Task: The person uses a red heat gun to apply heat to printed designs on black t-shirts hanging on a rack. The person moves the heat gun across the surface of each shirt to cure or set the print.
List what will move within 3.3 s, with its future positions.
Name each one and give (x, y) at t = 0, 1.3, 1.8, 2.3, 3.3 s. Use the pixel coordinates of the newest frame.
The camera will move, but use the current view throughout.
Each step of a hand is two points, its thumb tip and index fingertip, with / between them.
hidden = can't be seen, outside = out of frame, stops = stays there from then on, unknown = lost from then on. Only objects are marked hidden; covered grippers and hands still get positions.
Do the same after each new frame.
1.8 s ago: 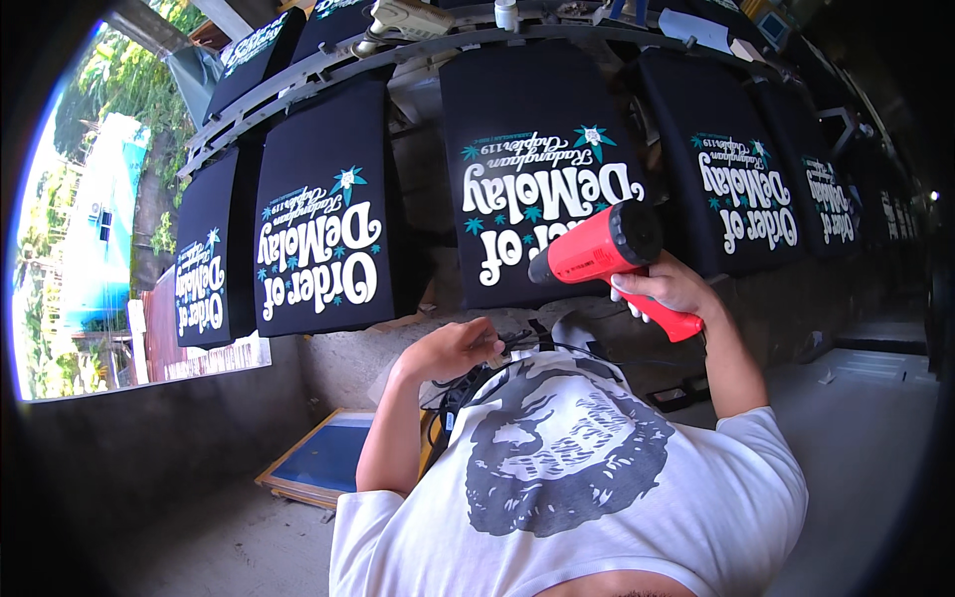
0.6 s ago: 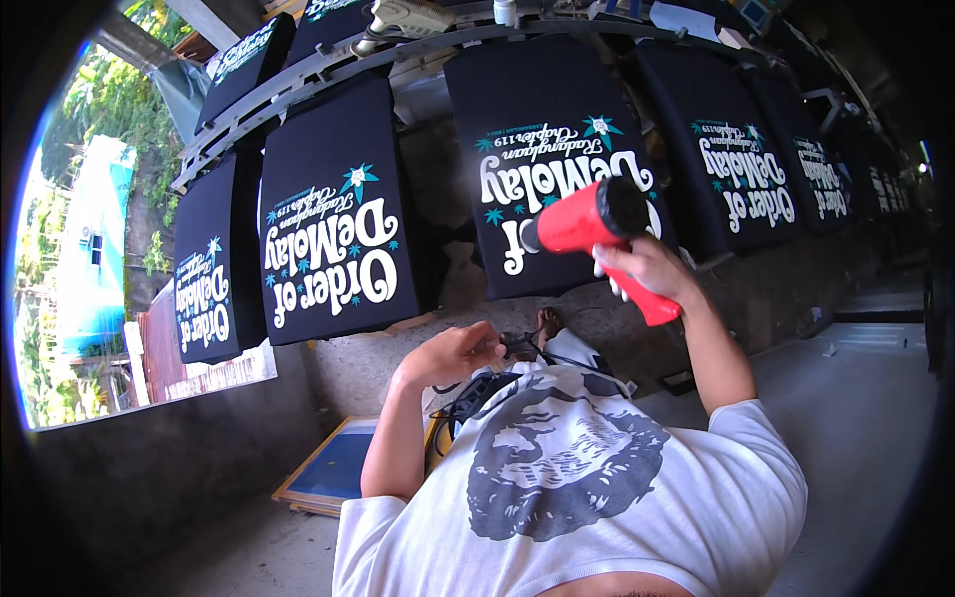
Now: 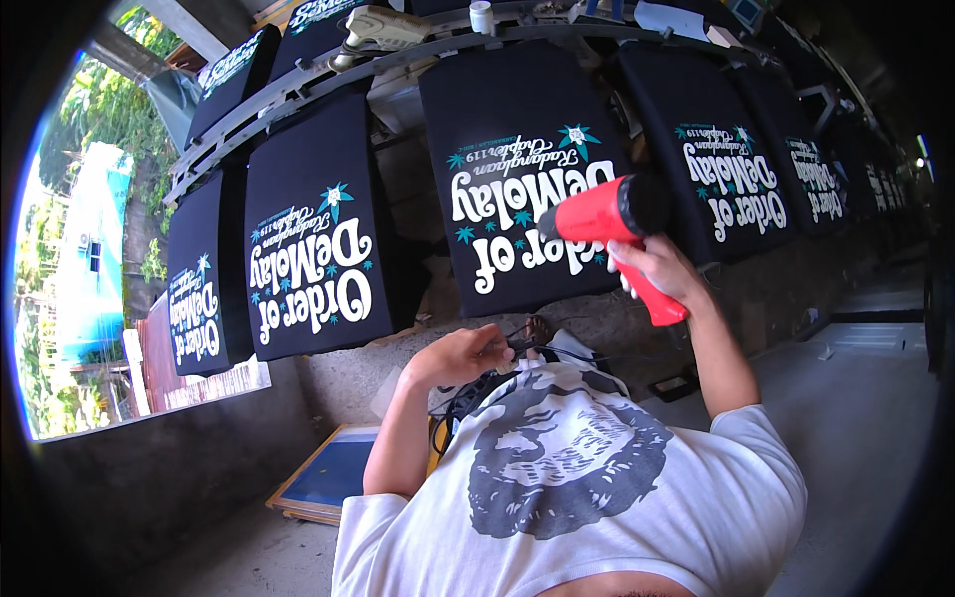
red heat gun: (610, 213) (675, 234) (701, 249) (714, 225) (688, 159)
bundled black power cord: (483, 382) (532, 360) (535, 360) (540, 354) (530, 347)
left hand: (511, 354)/(499, 351) (561, 332)/(550, 327) (569, 332)/(559, 327) (579, 324)/(568, 322) (575, 313)/(558, 315)
right hand: (610, 250)/(602, 248) (683, 260)/(673, 260) (708, 275)/(696, 271) (716, 256)/(704, 250) (689, 185)/(681, 190)

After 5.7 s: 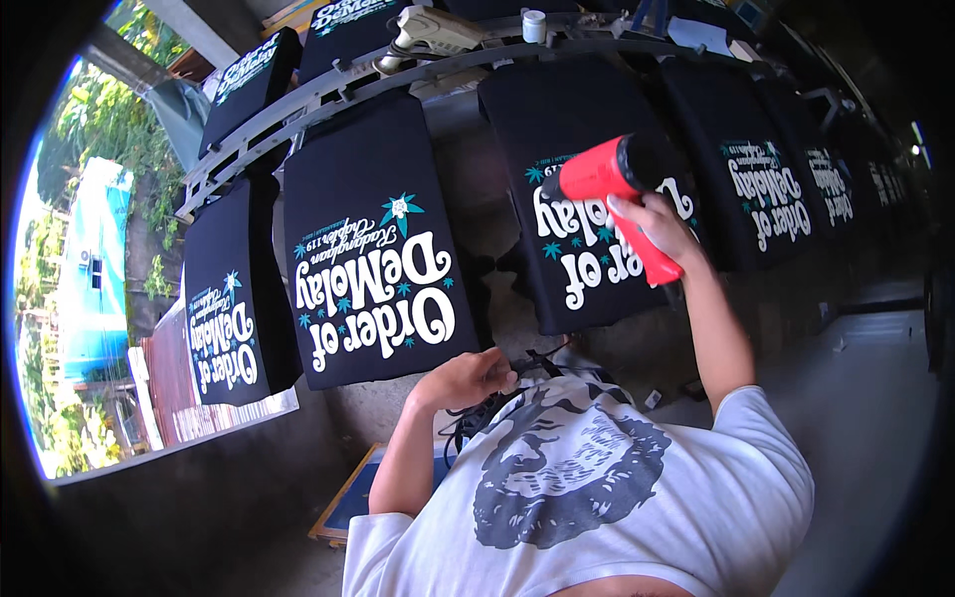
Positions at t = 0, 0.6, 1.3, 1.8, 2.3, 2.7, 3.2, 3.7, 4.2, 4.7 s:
red heat gun: (603, 175) (653, 215) (745, 197) (742, 196) (666, 252) (539, 302) (468, 337) (471, 294) (452, 277) (416, 298)
bundled black power cord: (483, 409) (494, 403) (581, 381) (607, 379) (586, 395) (491, 437) (409, 462) (398, 459) (404, 441) (386, 439)
left hand: (516, 377)/(500, 374) (546, 375)/(531, 369) (627, 347)/(608, 345) (650, 342)/(633, 340) (624, 358)/(600, 358) (525, 397)/(510, 393) (416, 439)/(409, 430) (416, 435)/(411, 426) (426, 409)/(421, 403) (415, 403)/(406, 401)
right hand: (611, 202)/(610, 212) (666, 242)/(656, 238) (747, 219)/(735, 221) (744, 226)/(733, 225) (681, 290)/(666, 283) (560, 338)/(552, 331) (482, 376)/(488, 367) (470, 340)/(478, 330) (459, 321)/(465, 316) (431, 335)/(433, 326)

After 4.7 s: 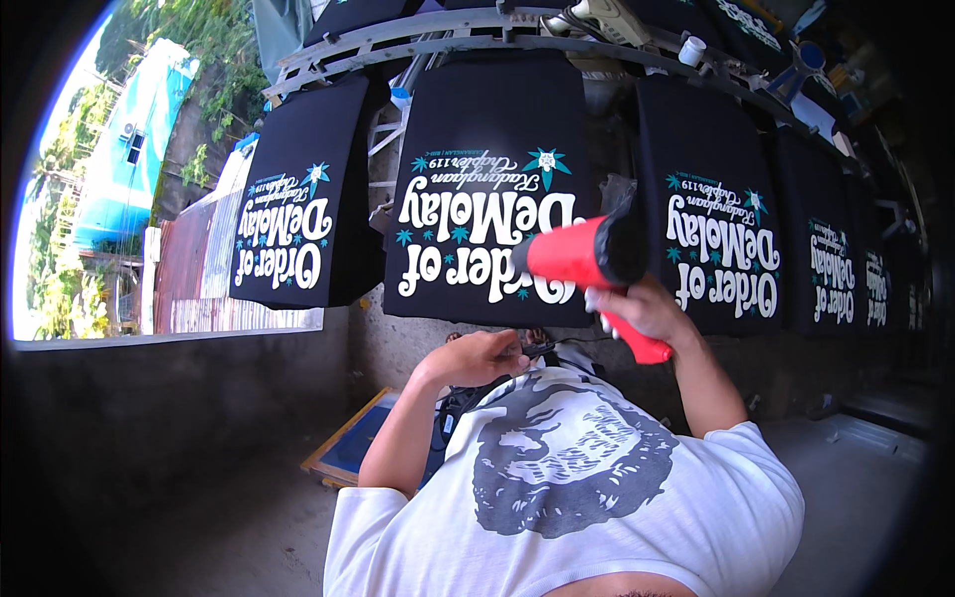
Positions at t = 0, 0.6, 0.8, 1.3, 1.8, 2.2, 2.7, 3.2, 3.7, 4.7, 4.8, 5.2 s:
red heat gun: (583, 255) (468, 275) (451, 254) (408, 267) (446, 288) (509, 297) (615, 294) (627, 238) (538, 220) (430, 169) (425, 166) (448, 171)
bundled black power cord: (477, 393) (367, 377) (341, 379) (329, 376) (345, 372) (375, 369) (407, 367) (414, 364) (404, 366) (320, 350) (316, 350) (310, 347)
left hand: (529, 361)/(509, 357) (407, 353)/(404, 347) (369, 356)/(368, 349) (348, 360)/(352, 351) (373, 356)/(374, 348) (420, 356)/(416, 349) (460, 355)/(453, 348) (469, 349)/(462, 342) (450, 346)/(444, 340) (349, 333)/(350, 328) (344, 334)/(348, 328) (341, 337)/(344, 332)
right hand: (592, 296)/(586, 288) (470, 316)/(476, 303) (443, 296)/(455, 287) (403, 304)/(416, 293) (445, 323)/(456, 311) (507, 335)/(515, 324) (601, 338)/(603, 329) (609, 275)/(610, 268) (539, 259)/(540, 248) (417, 210)/(431, 203) (411, 200)/(426, 191) (435, 203)/(451, 199)

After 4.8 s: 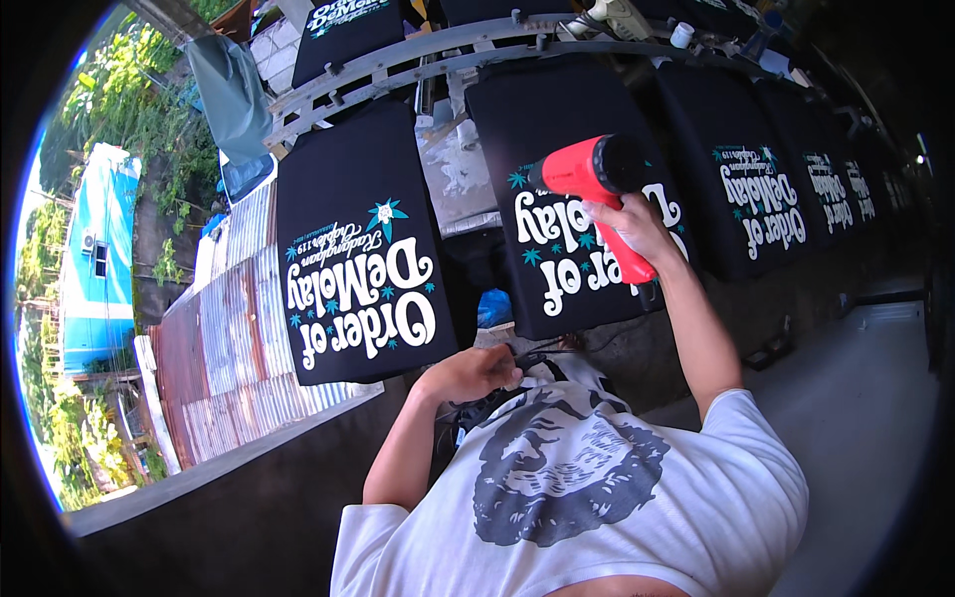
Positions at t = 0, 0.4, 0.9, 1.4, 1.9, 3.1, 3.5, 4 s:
red heat gun: (586, 173) (606, 176) (606, 151) (680, 135) (691, 143) (731, 178) (746, 188) (755, 249)
bundled black power cord: (482, 406) (474, 405) (521, 395) (574, 371) (592, 364) (604, 380) (604, 376) (600, 384)
left hand: (519, 374)/(508, 369) (520, 378)/(506, 374) (577, 359)/(565, 357) (635, 333)/(621, 334) (653, 323)/(636, 325) (661, 342)/(641, 343) (661, 346)/(642, 344) (648, 348)/(628, 349)
right hand: (587, 209)/(584, 199) (608, 209)/(605, 204) (616, 179)/(608, 175) (681, 162)/(674, 163) (702, 162)/(692, 164) (738, 203)/(727, 204) (751, 210)/(741, 215) (762, 278)/(754, 273)

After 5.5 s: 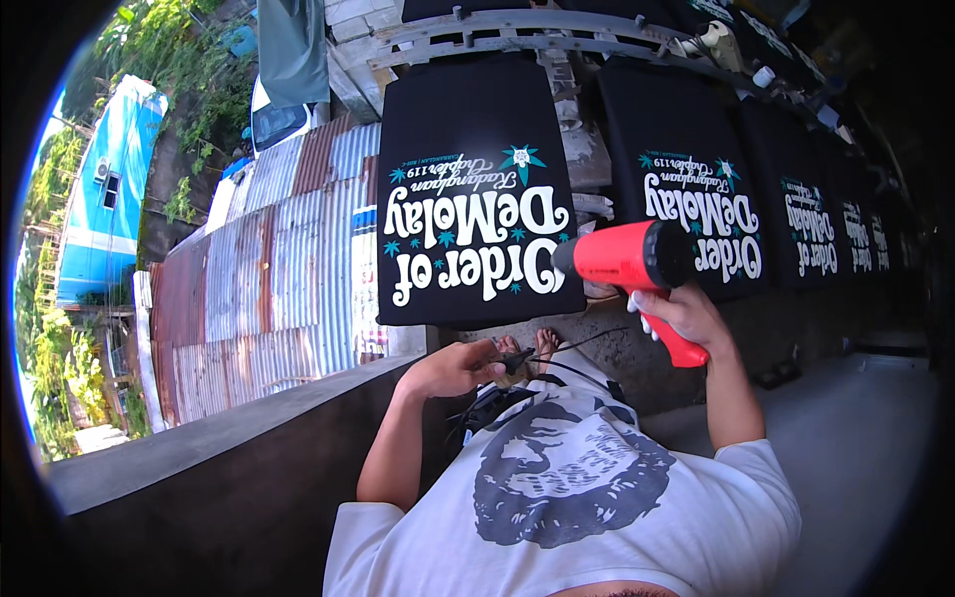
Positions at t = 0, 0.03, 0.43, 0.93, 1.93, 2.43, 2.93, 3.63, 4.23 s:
red heat gun: (628, 257) (632, 250) (638, 238) (614, 260) (530, 219) (459, 240) (421, 245) (414, 173) (436, 144)
bundled black power cord: (492, 393) (493, 393) (509, 392) (520, 396) (442, 376) (430, 378) (422, 375) (422, 372) (427, 369)
left hand: (507, 368)/(490, 364) (508, 369)/(491, 364) (528, 370)/(512, 360) (540, 366)/(522, 364) (463, 341)/(456, 338) (451, 340)/(445, 338) (445, 335)/(436, 335) (453, 333)/(448, 334) (461, 335)/(455, 335)
right hand: (633, 301)/(627, 297) (636, 291)/(631, 288) (645, 284)/(641, 273) (631, 300)/(617, 286) (532, 259)/(532, 250) (467, 281)/(472, 269) (429, 279)/(432, 266) (421, 190)/(433, 195) (436, 164)/(442, 159)

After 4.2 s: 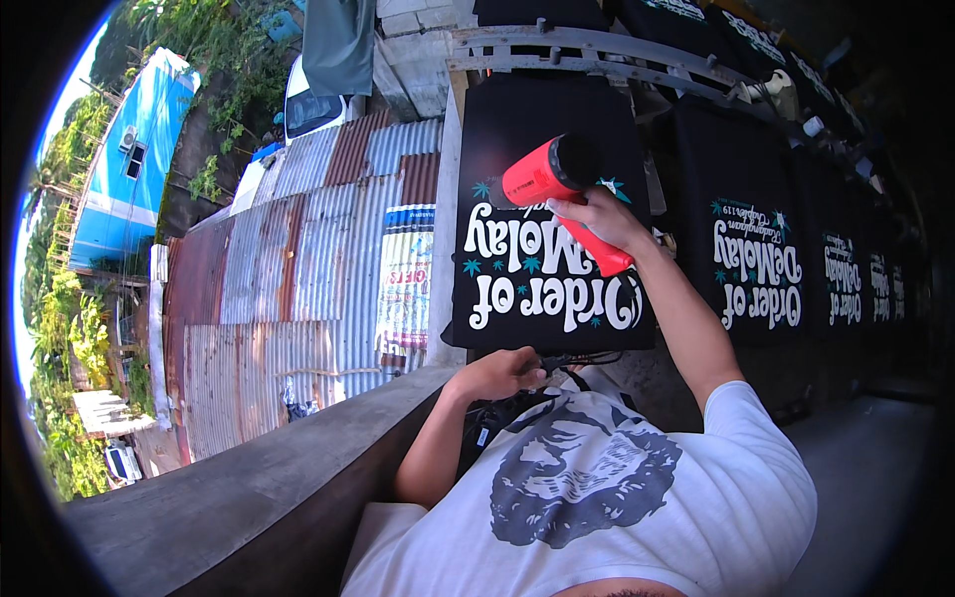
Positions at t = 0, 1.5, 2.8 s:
red heat gun: (548, 175) (655, 217) (667, 248)
bundled black power cord: (504, 404) (524, 407) (515, 418)
left hand: (546, 374)/(534, 370) (565, 380)/(550, 374) (560, 392)/(544, 385)
right hand: (550, 198)/(548, 190) (656, 253)/(649, 245) (661, 284)/(654, 272)

